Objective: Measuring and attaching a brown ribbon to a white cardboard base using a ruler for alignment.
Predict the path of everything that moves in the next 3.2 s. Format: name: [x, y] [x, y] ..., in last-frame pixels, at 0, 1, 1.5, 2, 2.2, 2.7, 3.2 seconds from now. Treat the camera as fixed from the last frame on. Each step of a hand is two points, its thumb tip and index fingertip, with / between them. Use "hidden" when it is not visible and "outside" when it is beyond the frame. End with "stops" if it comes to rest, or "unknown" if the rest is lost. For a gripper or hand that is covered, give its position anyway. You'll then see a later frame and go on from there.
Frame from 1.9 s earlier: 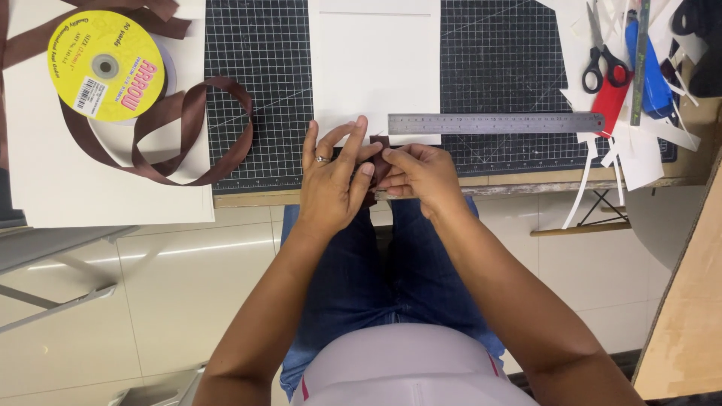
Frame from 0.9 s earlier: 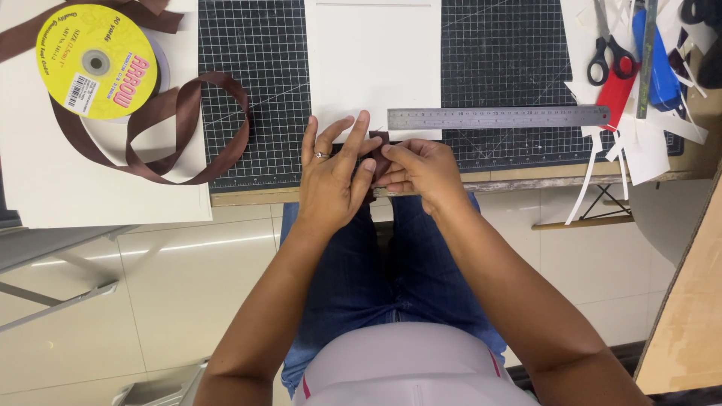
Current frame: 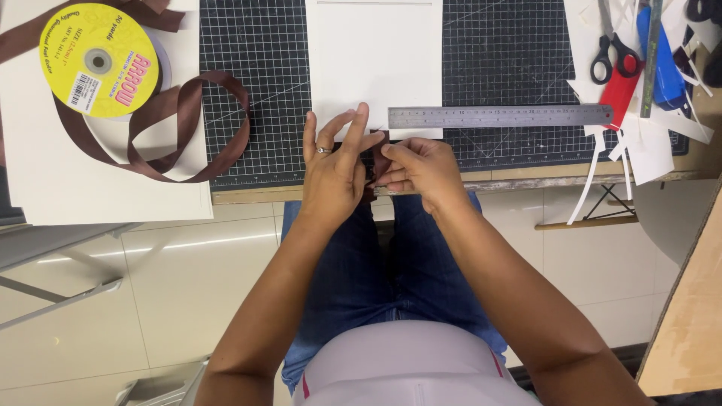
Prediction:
left hand: [357, 154]/[362, 107] [362, 152]/[364, 106] [377, 148]/[362, 101] [374, 122]/[353, 71] [387, 123]/[363, 66] [386, 120]/[356, 67] [368, 165]/[392, 126]
right hand: [381, 148]/[386, 157] [387, 160]/[399, 153] [389, 161]/[402, 157] [389, 160]/[404, 158] [389, 160]/[405, 158] [390, 160]/[406, 158] [390, 165]/[402, 164]

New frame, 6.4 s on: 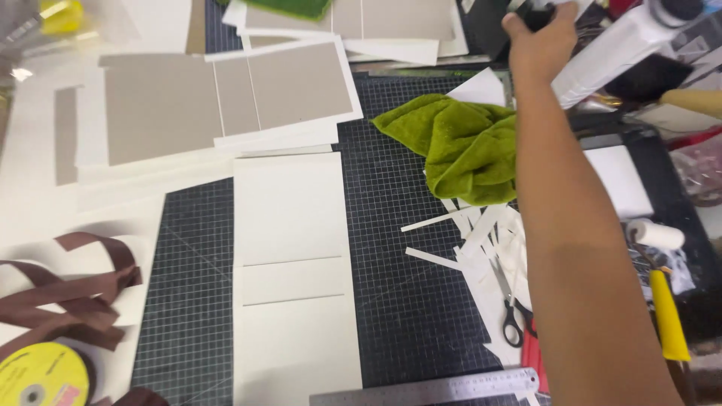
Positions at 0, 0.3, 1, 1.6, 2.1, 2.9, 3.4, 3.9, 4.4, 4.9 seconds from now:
black tape dispenser: [519, 17] [479, 72] [461, 161] [454, 163] [452, 183] [452, 183] [452, 183] [452, 183] [452, 183] hidden
piece of clear tape: hidden hidden hidden hidden hidden [472, 203] [399, 326] [433, 362] outside outside
right hand: [507, 16]/[549, 10] [479, 114]/[528, 111] [440, 205]/[482, 207] [465, 187]/[471, 186] [481, 210]/[487, 215] [472, 208]/[474, 216] [407, 370]/[409, 333] [419, 398]/[431, 366] outside outside

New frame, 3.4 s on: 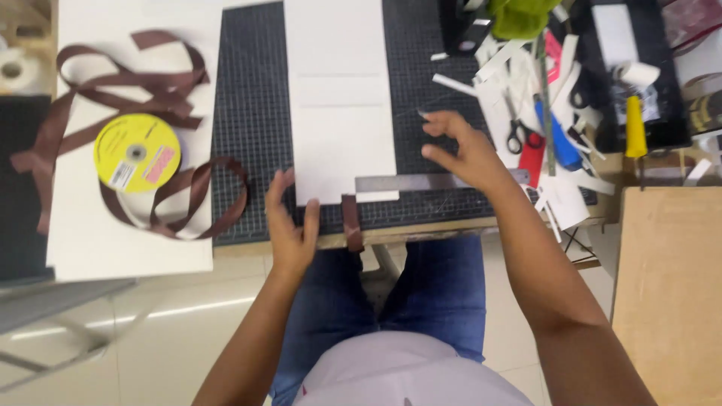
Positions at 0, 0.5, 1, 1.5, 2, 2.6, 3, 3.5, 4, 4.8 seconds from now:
piece of clear tape: [423, 113] [448, 141] [345, 218] [352, 221] [349, 207] [350, 199] stops
left hand: [313, 207]/[281, 177] [300, 220]/[284, 191] [339, 219]/[336, 176] [346, 219]/[318, 156] [336, 207]/[299, 147] [337, 198]/[300, 150] [339, 200]/[302, 152] [335, 203]/[309, 158] [338, 201]/[312, 155] [338, 202]/[316, 157]
right hand: [428, 149]/[430, 119] [434, 177]/[446, 143] [365, 245]/[353, 224] [364, 239]/[370, 175] [361, 207]/[360, 200] [369, 198]/[364, 199] [363, 198]/[367, 199] stops

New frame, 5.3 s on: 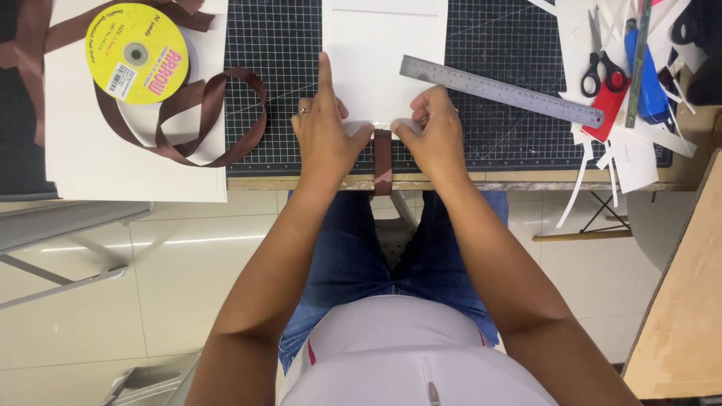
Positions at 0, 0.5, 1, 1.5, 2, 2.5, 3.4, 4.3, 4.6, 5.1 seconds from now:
white creased cardboard base: [382, 59] [382, 59] [382, 59] [382, 59] [382, 59] [382, 59] [382, 59] [312, 50] [309, 108] outside
short brown ribbon strip: [382, 164] [382, 164] [382, 164] [382, 164] [382, 164] [382, 164] [382, 164] [250, 180] [194, 207] hidden
steel ruler: [502, 91] [502, 91] [502, 91] [502, 91] [502, 91] [502, 91] [557, 84] [568, 50] stops
left hand: [370, 127]/[319, 59] [377, 126]/[317, 65] [358, 119]/[317, 66] [374, 115]/[318, 65] [382, 120]/[321, 69] [350, 110]/[323, 70] [328, 127]/[297, 92] [237, 128]/[51, 49] [197, 182]/outside outside
right hand: [396, 125]/[416, 110] [407, 122]/[416, 104] [409, 126]/[420, 103] [394, 119]/[413, 103] [392, 125]/[413, 104] [379, 126]/[406, 107] [543, 54]/[565, 39] [363, 13]/outside [337, 44]/[332, 23] outside

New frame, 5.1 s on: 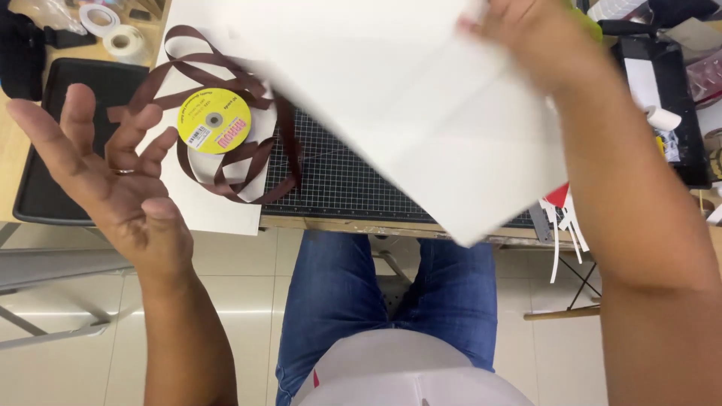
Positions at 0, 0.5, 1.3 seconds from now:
white creased cardboard base: [417, 96] [405, 93] [396, 113]
left hand: [153, 212]/[23, 121] [296, 196]/[255, 141] [367, 200]/[350, 166]
right hand: [462, 27]/[504, 42] [439, 52]/[434, 57] [428, 88]/[440, 94]

